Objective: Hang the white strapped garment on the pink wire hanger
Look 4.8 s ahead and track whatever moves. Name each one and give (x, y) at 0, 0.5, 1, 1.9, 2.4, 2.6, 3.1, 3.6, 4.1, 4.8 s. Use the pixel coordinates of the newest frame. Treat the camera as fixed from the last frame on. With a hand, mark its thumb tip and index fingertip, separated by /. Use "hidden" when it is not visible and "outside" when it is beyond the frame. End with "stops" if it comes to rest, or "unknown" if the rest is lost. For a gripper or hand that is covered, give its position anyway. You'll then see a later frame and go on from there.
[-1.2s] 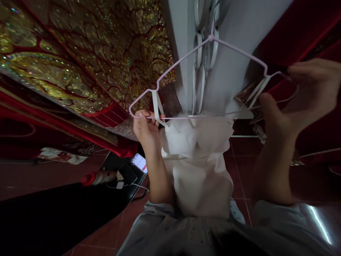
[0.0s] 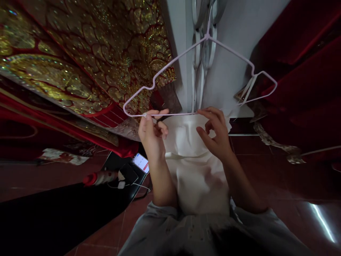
pink wire hanger: (204, 78) (205, 78) (203, 78) (203, 78) (205, 77) (210, 76) (211, 76) (215, 75) (202, 78) (202, 79)
left hand: (145, 112)/(156, 115) (149, 112)/(158, 120) (146, 112)/(156, 120) (146, 109)/(155, 120) (151, 113)/(158, 117) (142, 120)/(143, 113) (158, 93)/(155, 93) (147, 109)/(151, 115) (132, 105)/(138, 112) (142, 111)/(148, 115)
right hand: (198, 126)/(196, 114) (242, 93)/(244, 95) (252, 88)/(258, 85) unknown

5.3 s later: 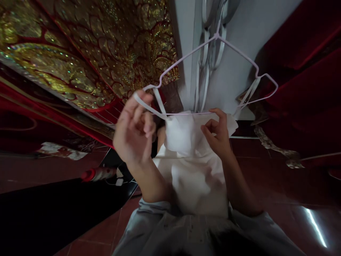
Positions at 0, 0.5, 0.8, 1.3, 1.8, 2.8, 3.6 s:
left hand: (132, 108)/(143, 96) (143, 109)/(154, 115) (145, 110)/(155, 116) (143, 110)/(154, 117) (148, 111)/(153, 111) (147, 99)/(134, 95) (143, 105)/(150, 112)
right hand: (201, 128)/(207, 113) (220, 122)/(225, 110) (241, 102)/(245, 103) (286, 90)/(297, 78) (222, 125)/(236, 101) (212, 131)/(223, 111) (236, 108)/(250, 77)

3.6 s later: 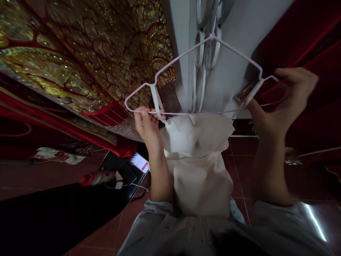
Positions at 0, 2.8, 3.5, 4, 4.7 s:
left hand: (141, 106)/(148, 113) (159, 115)/(141, 96) (156, 106)/(153, 104) (160, 106)/(159, 101) (169, 117)/(160, 118)
right hand: (234, 107)/(247, 76) (215, 126)/(230, 102) (212, 130)/(224, 109) (210, 129)/(219, 111) (211, 128)/(221, 108)

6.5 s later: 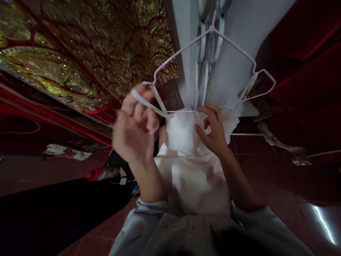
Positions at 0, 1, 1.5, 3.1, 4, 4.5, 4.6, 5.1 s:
pink wire hanger: (206, 73) (213, 74) (210, 73) (217, 74) (221, 75) (213, 76) (210, 75) (209, 75)
left hand: (125, 104)/(145, 92) (149, 113)/(159, 121) (147, 106)/(154, 116) (151, 110)/(158, 118) (174, 109)/(163, 98) (152, 113)/(157, 116) stops
right hand: (196, 125)/(195, 110) (238, 116)/(242, 108) (230, 112)/(234, 98) (214, 127)/(229, 101) (212, 129)/(219, 111) (213, 130)/(219, 113) (241, 125)/(242, 113) (297, 102)/(297, 103)

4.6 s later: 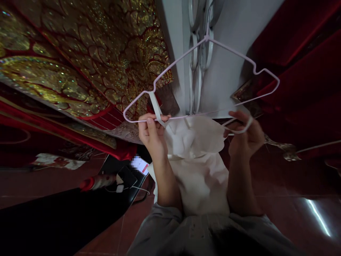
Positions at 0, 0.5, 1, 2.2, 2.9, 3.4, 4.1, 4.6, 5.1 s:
pink wire hanger: (204, 80) (203, 79) (204, 80) (203, 80) (202, 79) (203, 79) (203, 78) (206, 78) (212, 79)
left hand: (149, 115)/(154, 119) (149, 115)/(153, 119) (147, 115)/(152, 118) (98, 106)/(104, 94) (143, 112)/(155, 123) (143, 114)/(155, 123) (144, 113)/(154, 124) (148, 114)/(157, 123) (129, 120)/(126, 117)
right hand: (235, 125)/(235, 114) (283, 102)/(283, 103) (244, 84)/(254, 79) (195, 128)/(193, 115) (230, 109)/(233, 111) (238, 107)/(253, 103) (293, 80)/(292, 72) (263, 112)/(268, 101) (228, 113)/(233, 96)

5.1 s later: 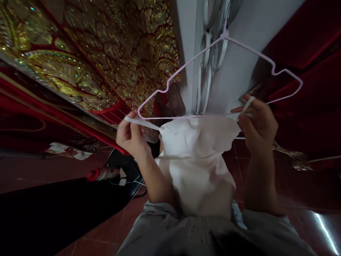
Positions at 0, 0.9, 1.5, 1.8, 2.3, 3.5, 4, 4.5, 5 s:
pink wire hanger: (222, 80) (210, 79) (211, 81) (215, 80) (215, 78) (218, 76) (215, 75) (227, 74) (211, 72)
left hand: (137, 117)/(133, 114) (139, 106)/(147, 106) (141, 110)/(152, 117) (143, 110)/(153, 118) (147, 112)/(155, 119) (169, 118)/(176, 119) (139, 111)/(140, 104) (165, 101)/(165, 98) (169, 91)/(172, 85)
right hand: (237, 115)/(243, 98) (230, 121)/(232, 104) (260, 94)/(271, 85) (255, 96)/(278, 75) (241, 115)/(256, 111) (248, 107)/(241, 113) (242, 106)/(235, 111) (253, 107)/(249, 116) (242, 110)/(234, 113)

